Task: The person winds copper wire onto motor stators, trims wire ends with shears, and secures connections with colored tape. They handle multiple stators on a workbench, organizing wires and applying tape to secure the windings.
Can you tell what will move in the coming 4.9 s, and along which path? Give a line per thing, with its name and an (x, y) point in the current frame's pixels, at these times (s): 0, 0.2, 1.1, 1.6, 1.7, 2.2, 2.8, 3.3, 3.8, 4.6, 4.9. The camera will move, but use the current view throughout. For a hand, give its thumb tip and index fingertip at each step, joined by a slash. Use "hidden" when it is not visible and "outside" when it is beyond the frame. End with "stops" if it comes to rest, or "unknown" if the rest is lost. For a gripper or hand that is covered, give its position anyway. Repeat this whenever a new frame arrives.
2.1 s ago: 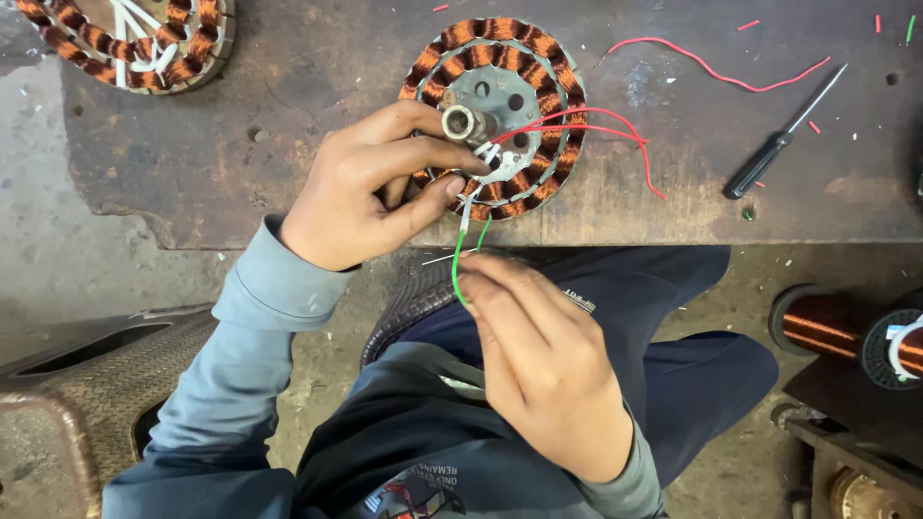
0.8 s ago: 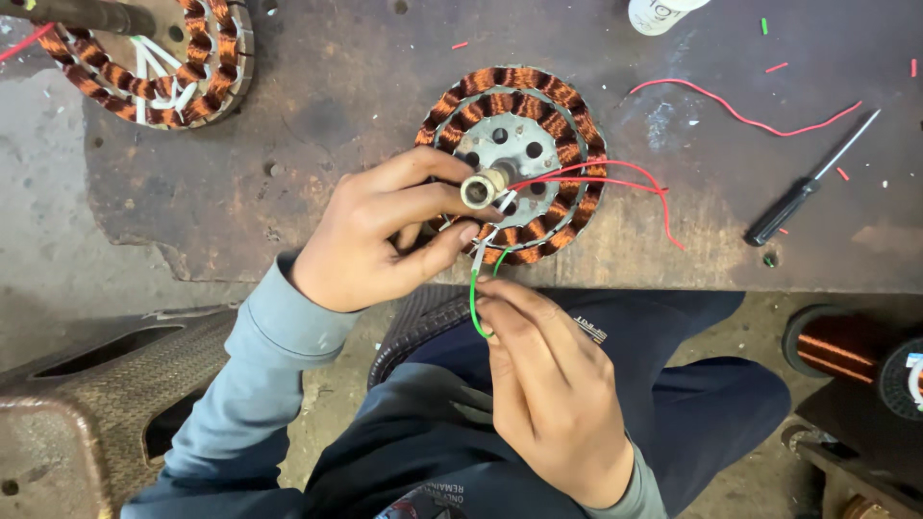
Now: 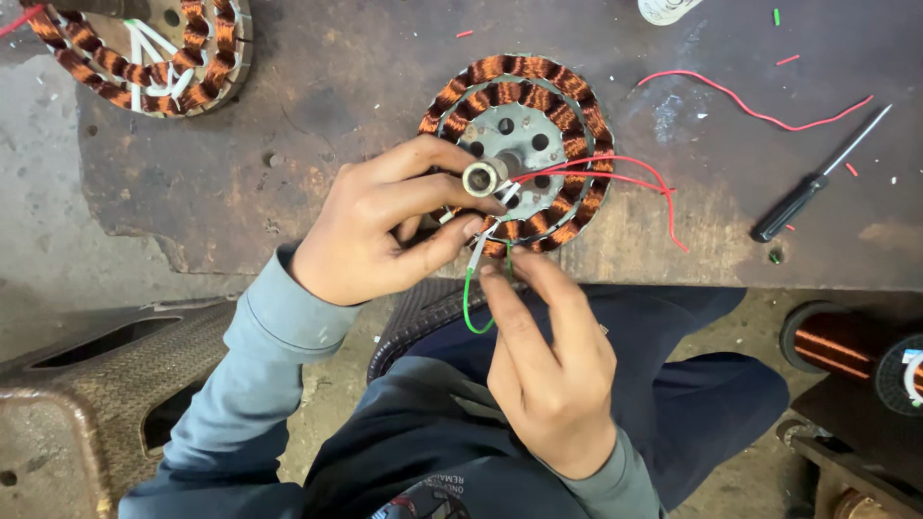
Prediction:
copper-wound stator with red and green leads: (516, 156) (516, 155) (515, 143) (511, 135) (519, 141) (509, 147) (503, 157) (514, 159) (503, 179) (526, 180) (517, 186)
left hand: (469, 227)/(486, 203) (470, 230)/(487, 202) (467, 221)/(522, 176) (464, 193)/(490, 158) (472, 186)/(497, 157) (494, 197)/(489, 178) (499, 204)/(490, 184) (506, 209)/(500, 181) (493, 245)/(497, 213) (496, 282)/(510, 262) (499, 300)/(501, 237)
right hand: (510, 313)/(495, 269) (520, 299)/(510, 256) (515, 259)/(537, 274) (520, 246)/(514, 262) (529, 244)/(518, 260) (536, 251)/(521, 239) (544, 252)/(528, 230) (575, 273)/(556, 214) (523, 261)/(525, 244) (519, 250)/(532, 231) (523, 245)/(533, 223)

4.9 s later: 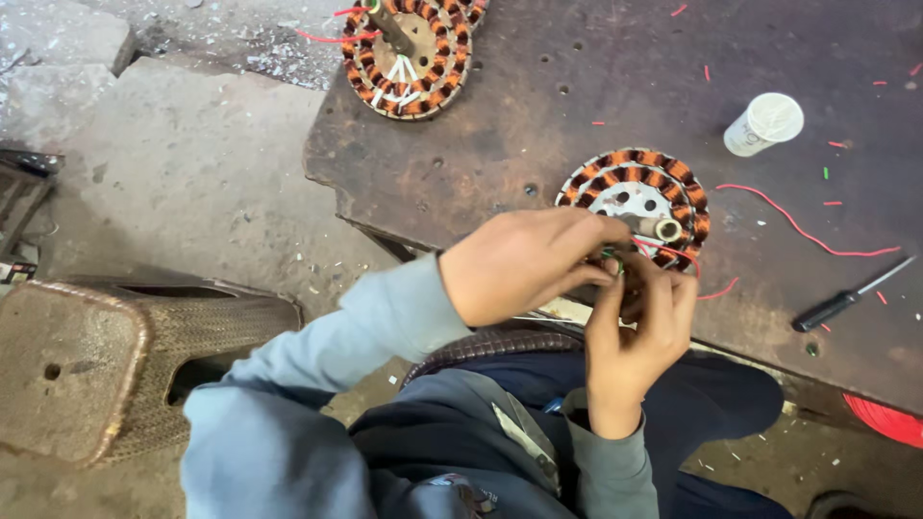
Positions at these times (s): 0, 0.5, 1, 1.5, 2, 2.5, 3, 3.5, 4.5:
copper-wound stator with red and green leads: (633, 216) (631, 213) (639, 208) (646, 198) (642, 200) stops
left hand: (606, 283)/(622, 237) (554, 283)/(583, 279) (569, 279)/(581, 257) (562, 256)/(594, 236) (579, 257)/(591, 231) (581, 258)/(584, 237) (578, 256)/(588, 235) (582, 256)/(587, 237) (578, 264)/(580, 245)
right hand: (616, 271)/(629, 255) (634, 263)/(642, 258) (659, 270)/(673, 261) (690, 270)/(703, 262) (695, 269)/(706, 259) (691, 263)/(704, 255) (690, 264)/(701, 256) (686, 263)/(697, 253) (677, 265)/(686, 260)

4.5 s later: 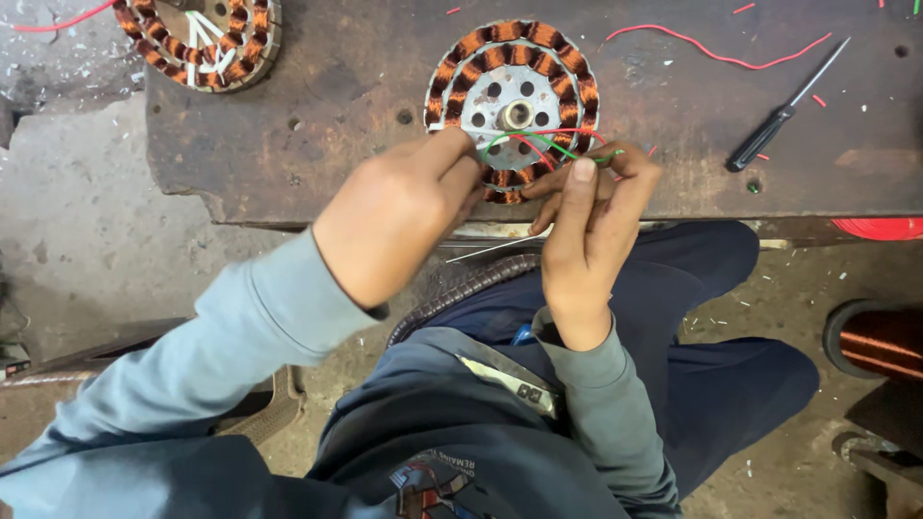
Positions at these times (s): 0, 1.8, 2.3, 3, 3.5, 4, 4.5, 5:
copper-wound stator with red and green leads: (512, 110) (528, 128) (534, 117) (528, 145) (514, 162) stops
right hand: (581, 166)/(590, 156) (569, 192)/(572, 201) (577, 193)/(582, 199) (616, 130)/(643, 116) (674, 133)/(686, 129) (690, 133)/(692, 135) (571, 217)/(624, 165) (501, 317)/(493, 283)

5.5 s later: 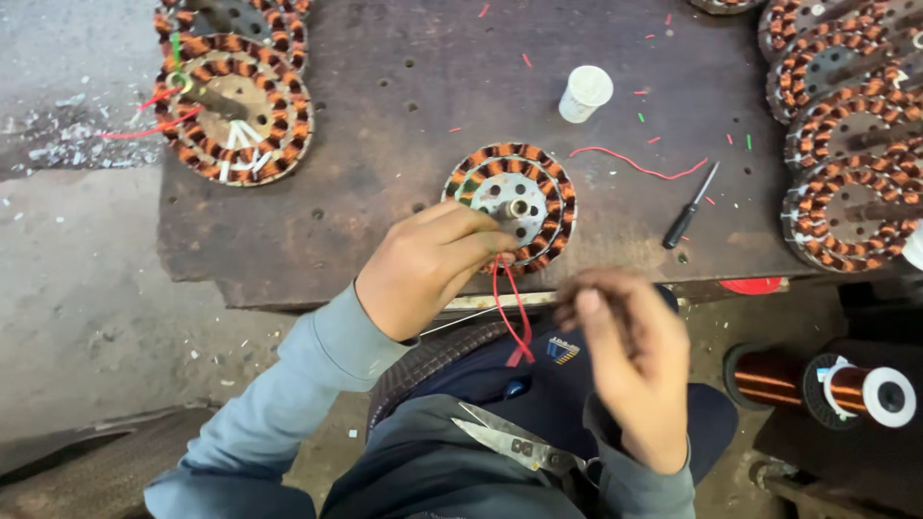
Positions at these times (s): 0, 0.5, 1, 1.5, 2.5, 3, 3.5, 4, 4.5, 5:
copper-wound stator with red and green leads: (509, 208) (507, 232) (506, 218) (532, 222) (542, 227) (554, 219) (554, 191) (546, 225) (540, 234) (535, 236)
large metal shears: (534, 453) (534, 453) (534, 453) (537, 469) (667, 219) (653, 253) (646, 263) (722, 322) (662, 247) (668, 243)
left hand: (485, 262)/(509, 241) (511, 297)/(533, 232) (522, 221)/(557, 211) (569, 162)/(583, 139) (587, 193)/(619, 169) (586, 212)/(609, 198) (585, 244)/(620, 220) (604, 193)/(620, 188) (589, 199)/(616, 192) (594, 213)/(606, 203)
right hand: (563, 306)/(558, 282) (548, 271)/(539, 246) (576, 456)/(582, 435) outside/(595, 485) (644, 338)/(740, 272) (688, 343)/(722, 311) (676, 350)/(719, 310) (688, 378)/(745, 374) (639, 313)/(725, 304) (705, 341)/(747, 306)

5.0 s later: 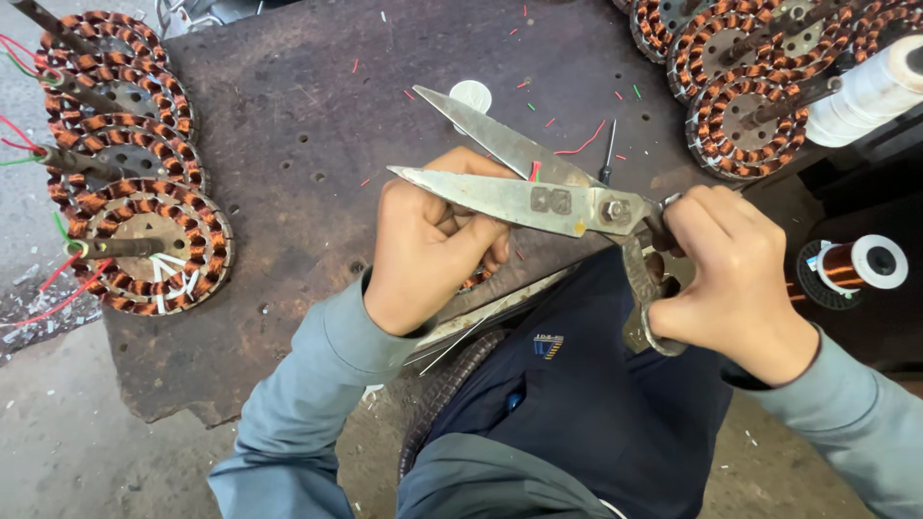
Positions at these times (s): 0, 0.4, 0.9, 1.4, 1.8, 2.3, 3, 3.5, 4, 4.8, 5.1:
copper-wound stator with red and green leads: (461, 251) (466, 246) (457, 244) (442, 224) (436, 224) (444, 227) (431, 234) (444, 223) (444, 224) (448, 237) (445, 242)
large metal shears: (591, 208) (593, 207) (596, 436) (586, 434) stops
left hand: (506, 209)/(512, 196) (520, 211)/(523, 195) (513, 207)/(515, 184) (493, 272)/(497, 252) (483, 279)/(497, 263) (500, 314)/(543, 273) (509, 307)/(542, 279) (552, 296)/(556, 276) (551, 302)/(559, 280) (578, 323)/(579, 308) (568, 322)/(563, 312)
right hand: (665, 284)/(685, 238) (642, 277)/(669, 244) (651, 489)/(644, 437) (575, 322)/(567, 280) (583, 312)/(570, 266) (557, 302)/(548, 294) (549, 312)/(553, 293) (585, 295)/(596, 285) (579, 298)/(590, 283) (570, 281)/(578, 269) (573, 267)/(576, 265)

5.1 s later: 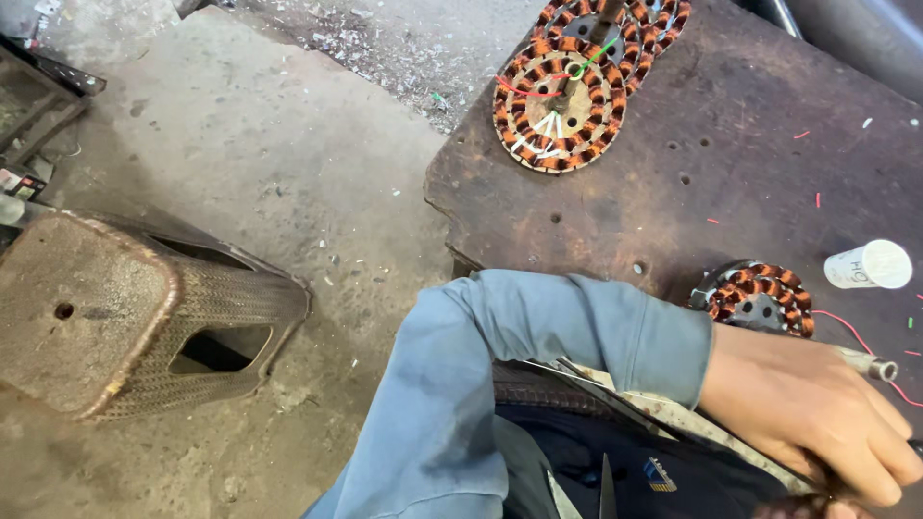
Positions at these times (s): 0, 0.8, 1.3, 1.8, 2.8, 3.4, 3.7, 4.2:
copper-wound stator with red and green leads: (753, 308) (780, 306) (789, 310) (796, 332) stops
loose red wire: outside outside outside (912, 316) outside outside outside outside
left hand: (818, 501)/(835, 495) (853, 480)/(891, 476) (846, 515)/(862, 486) outside outside outside outside/(918, 216) outside
right hand: (835, 457)/(835, 456) (885, 513)/outside outside (911, 322)/outside outside outside outside outside

